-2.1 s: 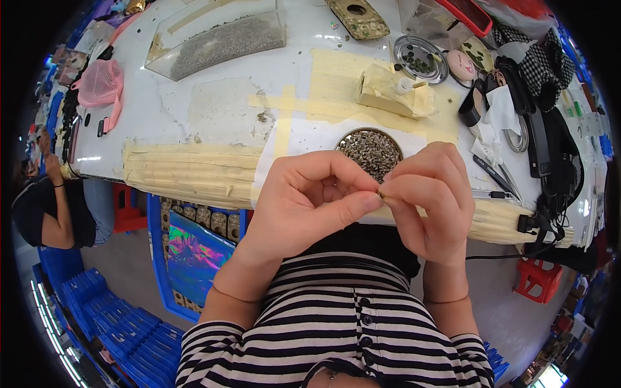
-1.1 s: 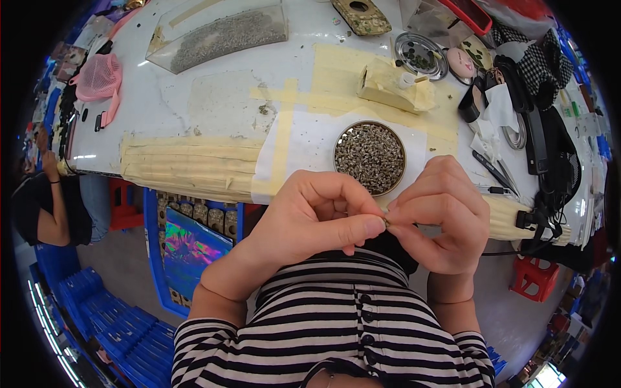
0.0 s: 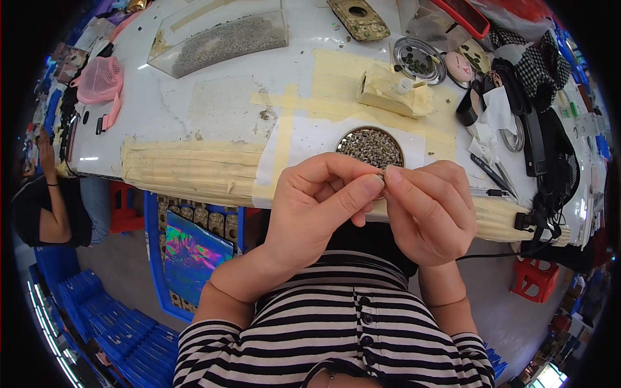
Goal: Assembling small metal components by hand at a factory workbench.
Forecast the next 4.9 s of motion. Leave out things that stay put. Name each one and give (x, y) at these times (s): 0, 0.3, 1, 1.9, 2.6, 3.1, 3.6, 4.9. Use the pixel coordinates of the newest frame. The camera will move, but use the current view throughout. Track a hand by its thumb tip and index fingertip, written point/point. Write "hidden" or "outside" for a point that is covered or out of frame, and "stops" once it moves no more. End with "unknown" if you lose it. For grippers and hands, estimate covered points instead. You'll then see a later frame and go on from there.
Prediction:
small camouflage-patterned metal component: (382, 178) (364, 159) (376, 160) (382, 161) (377, 152) (381, 147) (381, 159) (362, 137)
left hand: (370, 187)/(375, 172) (363, 173)/(364, 151) (353, 157)/(374, 148) (371, 177)/(372, 154) (367, 160)/(365, 142) (363, 160)/(368, 140) (367, 165)/(375, 144) (353, 149)/(355, 128)
right hand: (384, 188)/(390, 170) (412, 177)/(423, 153) (382, 173)/(386, 161) (385, 166)/(392, 158) (379, 167)/(382, 144) (390, 159)/(391, 143) (383, 161)/(383, 157) (372, 164)/(369, 131)

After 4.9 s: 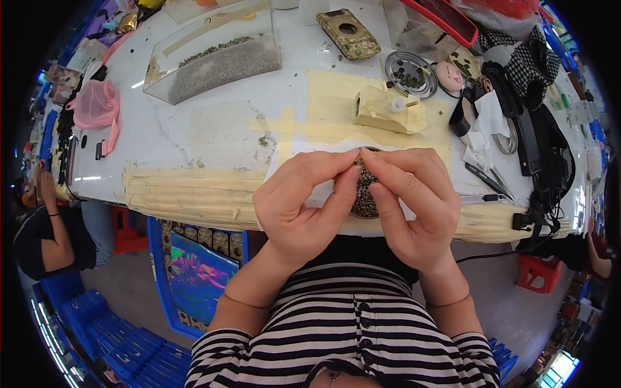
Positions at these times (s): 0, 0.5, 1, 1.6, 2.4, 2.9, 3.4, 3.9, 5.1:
small camouflage-patterned metal component: (359, 160) (364, 144) (366, 153) (366, 155) (366, 159) (367, 159) stops
thin glue applicator needle with taped handle: (410, 104) (410, 104) (427, 136) (410, 141) (409, 107) stops
left hand: (351, 171)/(352, 152) (353, 154)/(356, 134) (355, 160)/(359, 142) (355, 161)/(359, 143) (355, 165)/(360, 146) (355, 168)/(361, 148) (355, 171)/(362, 153) stops
right hand: (370, 184)/(366, 155) (424, 115)/(430, 102) (423, 131)/(431, 129) (407, 134)/(416, 135) (415, 120)/(423, 106) (372, 173)/(378, 157) (368, 176)/(371, 166) (367, 180)/(371, 161) (372, 183)/(377, 166)

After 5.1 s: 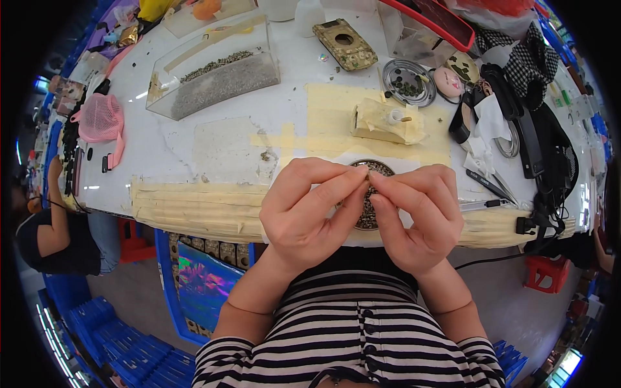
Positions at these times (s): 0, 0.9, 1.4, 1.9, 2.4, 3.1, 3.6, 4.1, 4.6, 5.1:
right hand: (372, 195)/(375, 179) (366, 195)/(369, 180) (371, 192)/(372, 184) (371, 196)/(378, 179) (374, 195)/(383, 182) (372, 197)/(382, 184) (368, 196)/(374, 184) (369, 194)/(380, 179) (414, 122)/(419, 111) (409, 135)/(417, 123)

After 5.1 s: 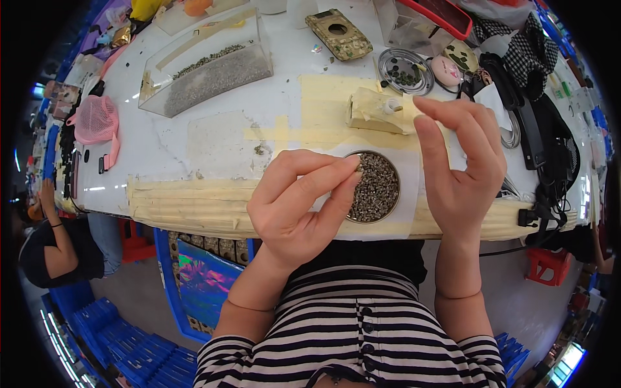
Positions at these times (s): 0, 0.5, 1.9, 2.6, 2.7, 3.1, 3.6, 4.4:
thin glue applicator needle with taped handle: (398, 109) (398, 109) (410, 149) (425, 136) (442, 115) (404, 105) stops
right hand: (407, 125)/(415, 112) (368, 182)/(374, 166) (407, 143)/(413, 142) (425, 128)/(429, 132) (440, 111)/(446, 116) (399, 123)/(412, 115) (359, 185)/(366, 178) (358, 188)/(365, 167)

